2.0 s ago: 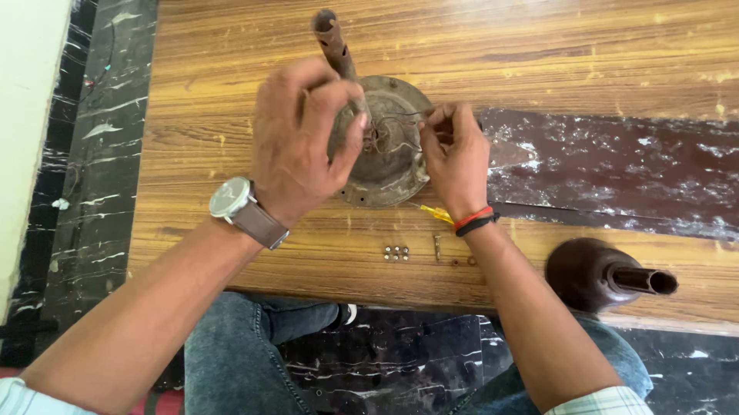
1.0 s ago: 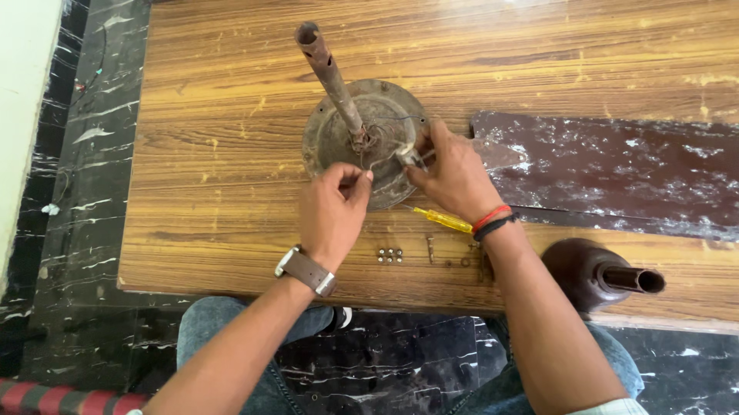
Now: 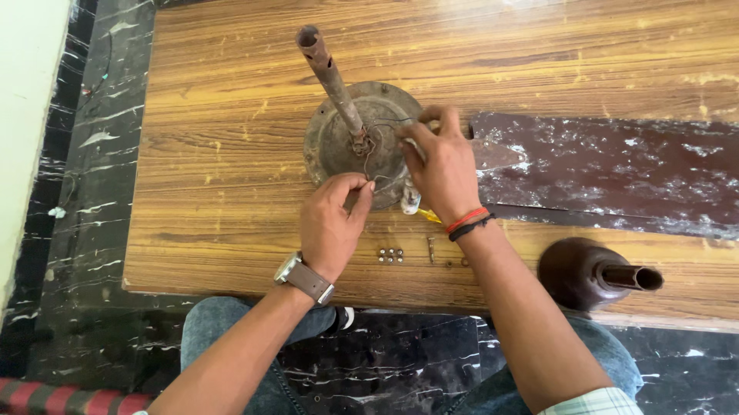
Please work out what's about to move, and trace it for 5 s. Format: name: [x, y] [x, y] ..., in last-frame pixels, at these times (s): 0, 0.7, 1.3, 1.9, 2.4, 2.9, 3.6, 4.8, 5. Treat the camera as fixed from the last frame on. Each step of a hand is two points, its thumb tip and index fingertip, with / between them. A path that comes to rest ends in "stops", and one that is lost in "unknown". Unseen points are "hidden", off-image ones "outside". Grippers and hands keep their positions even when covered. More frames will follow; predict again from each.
white capacitor with wires: [410, 197] [404, 201] [399, 204] [399, 204] [398, 209] [395, 199] [394, 199] hidden hidden
left hand: [370, 186]/[365, 184] [368, 182]/[371, 188] [356, 180]/[363, 182] [360, 189]/[351, 177] [353, 180]/[350, 178] [345, 152]/[316, 133] [336, 113]/[345, 127] [319, 136]/[337, 142] [319, 136]/[339, 144]
right hand: [407, 145]/[403, 132] [388, 184]/[367, 158] [391, 184]/[372, 169] [393, 183]/[370, 167] [379, 181]/[375, 172] [382, 172]/[374, 162] [394, 171]/[373, 153] [380, 160]/[379, 153] [379, 162]/[378, 152]

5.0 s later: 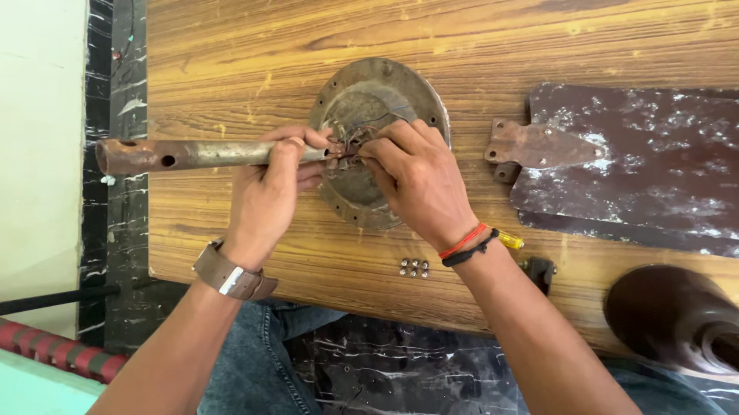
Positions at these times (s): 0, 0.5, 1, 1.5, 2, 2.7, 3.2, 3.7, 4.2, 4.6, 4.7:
ceiling fan motor with rusty downrod: [356, 139] [358, 138] [358, 139] [368, 151] [361, 155] stops
yellow tester screwdriver: [509, 240] [509, 240] [509, 240] [509, 240] [509, 240] [471, 234] [424, 215] [386, 212] [383, 205] [384, 201] [384, 193]
left hand: [289, 137]/[318, 143] [291, 134]/[319, 140] [299, 135]/[326, 141] [354, 143]/[352, 136] [352, 142]/[341, 136] [349, 130]/[341, 126] [350, 130]/[339, 127] [348, 122]/[337, 120] stops
right hand: [370, 164]/[367, 153] [366, 164]/[363, 156] [371, 169]/[365, 159] [389, 164]/[374, 149] [399, 159]/[380, 143] [475, 243]/[480, 221] [440, 238]/[455, 221] [393, 225]/[405, 209] [393, 220]/[405, 206] [394, 217]/[405, 200] [398, 203]/[402, 190]

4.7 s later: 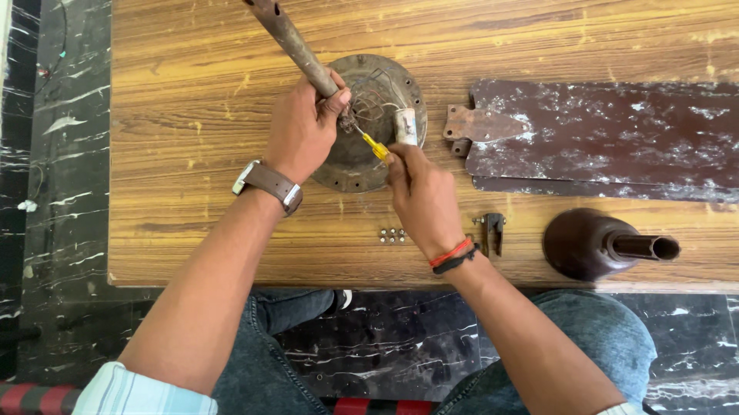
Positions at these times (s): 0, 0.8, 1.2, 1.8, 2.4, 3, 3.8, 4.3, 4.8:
yellow tester screwdriver: [379, 150] [384, 147] [394, 153] [382, 152] [373, 142] [374, 139] [379, 147] [374, 145] [373, 146]
right hand: [390, 160]/[391, 151] [382, 155]/[392, 145] [383, 161]/[395, 134] [379, 161]/[390, 133] [381, 152]/[389, 130] [385, 148]/[392, 133] [382, 156]/[386, 139] [373, 158]/[382, 138] [367, 153]/[379, 135]

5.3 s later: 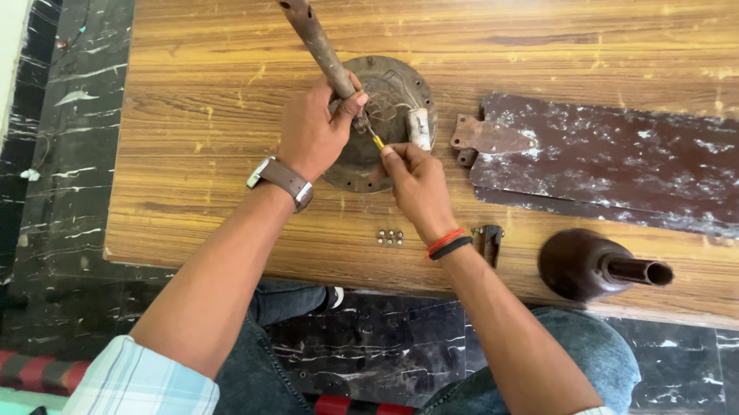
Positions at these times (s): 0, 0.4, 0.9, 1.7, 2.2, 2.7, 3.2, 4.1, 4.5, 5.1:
white capacitor with wires: [419, 128] [419, 128] [419, 128] [419, 128] [419, 128] [415, 140] [416, 155] [408, 160] stops
yellow tester screwdriver: [380, 144] [385, 150] [380, 142] [381, 144] [449, 82] [421, 85] [409, 109] [389, 121] stops
right hand: [386, 152]/[379, 156] [384, 157]/[387, 148] [381, 161]/[388, 138] [379, 150]/[383, 136] [433, 89]/[440, 68] [406, 102]/[404, 87] [392, 124]/[395, 111] [397, 129]/[391, 111] [398, 129]/[387, 114] [399, 128]/[392, 110]

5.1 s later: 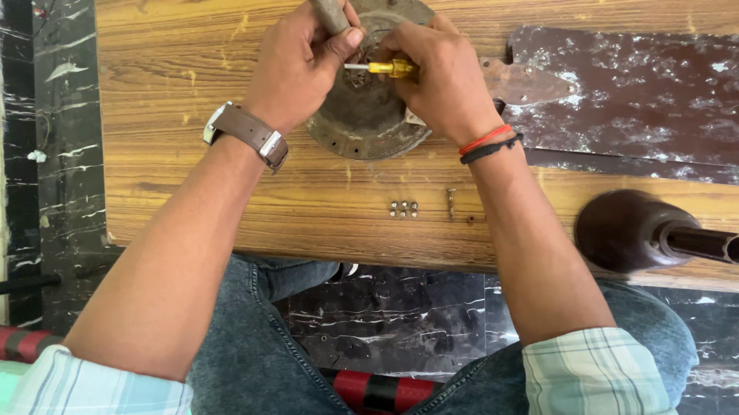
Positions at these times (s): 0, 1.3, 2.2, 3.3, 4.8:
left hand: [363, 34]/[349, 38] [367, 27]/[353, 35] [365, 30]/[353, 32] [368, 71]/[368, 57] [364, 43]/[359, 44]
right hand: [401, 72]/[391, 48] [397, 73]/[382, 51] [396, 65]/[391, 58] [404, 65]/[403, 36] [407, 76]/[394, 54]

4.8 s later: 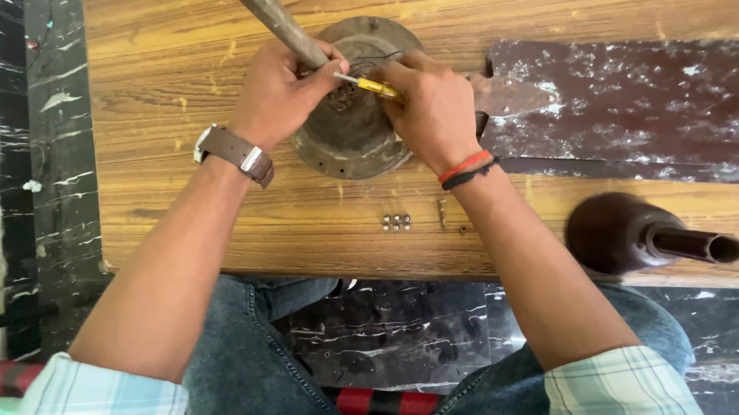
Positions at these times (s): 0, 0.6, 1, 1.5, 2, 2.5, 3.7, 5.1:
white capacitor with wires: hidden hidden [416, 126] [411, 128] [392, 145] [397, 140] [395, 143] [403, 140]
yellow tester screwdriver: [375, 86] [373, 88] [408, 79] [401, 82] [377, 95] [388, 94] [389, 95] [401, 85]
left hand: [344, 68]/[340, 69] [347, 68]/[343, 65] [359, 123]/[346, 100] [367, 107]/[362, 107] [354, 111]/[348, 106] [355, 117]/[352, 100] [348, 114]/[353, 123] [364, 130]/[329, 80]
right hand: [389, 98]/[375, 77] [382, 95]/[376, 77] [391, 93]/[395, 76] [387, 98]/[388, 81] [367, 116]/[371, 90] [379, 114]/[384, 98] [374, 119]/[372, 105] [385, 108]/[390, 112]

